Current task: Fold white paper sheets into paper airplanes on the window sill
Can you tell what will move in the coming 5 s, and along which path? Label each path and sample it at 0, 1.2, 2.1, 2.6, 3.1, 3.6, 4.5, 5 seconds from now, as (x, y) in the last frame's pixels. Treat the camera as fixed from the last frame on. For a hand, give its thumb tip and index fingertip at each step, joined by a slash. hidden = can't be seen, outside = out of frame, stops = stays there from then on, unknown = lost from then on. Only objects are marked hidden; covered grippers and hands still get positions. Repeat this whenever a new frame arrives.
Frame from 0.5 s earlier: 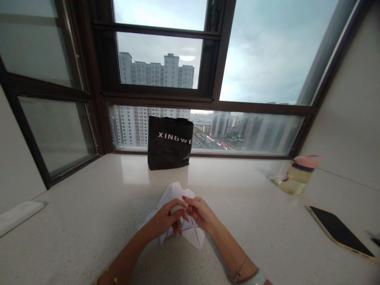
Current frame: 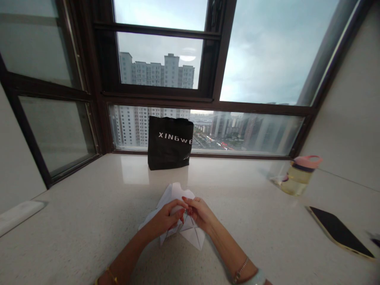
left hand: (185, 211)/(186, 210) (184, 207)/(187, 207) (186, 210)/(188, 207) (186, 209)/(188, 208) (186, 210)/(188, 208) (185, 208)/(187, 206) (184, 207)/(188, 203) (186, 208)/(186, 196)
right hand: (184, 199)/(187, 207) (184, 199)/(187, 206) (184, 200)/(185, 203) (184, 199)/(185, 204) (184, 199)/(184, 203) (184, 199)/(184, 204) (182, 201)/(182, 202) (192, 198)/(194, 203)

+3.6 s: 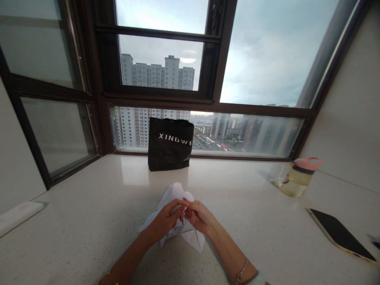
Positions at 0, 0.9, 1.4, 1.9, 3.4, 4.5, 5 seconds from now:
folded white paper piece: (185, 197) (185, 197) (187, 200) (221, 191) (227, 193) stops
folded white paper piece: hidden hidden hidden hidden (181, 204) (195, 186) (179, 192)
left hand: (185, 209)/(188, 207) (185, 209)/(188, 204) (187, 210)/(187, 197) (167, 199)/(170, 194) (165, 209)/(169, 197) (167, 196)/(166, 200) (168, 195)/(167, 192)
right hand: (185, 200)/(184, 205) (183, 203)/(182, 204) (192, 199)/(194, 204) (228, 192)/(231, 195) (186, 211)/(181, 206) (198, 190)/(198, 201) (185, 201)/(182, 186)

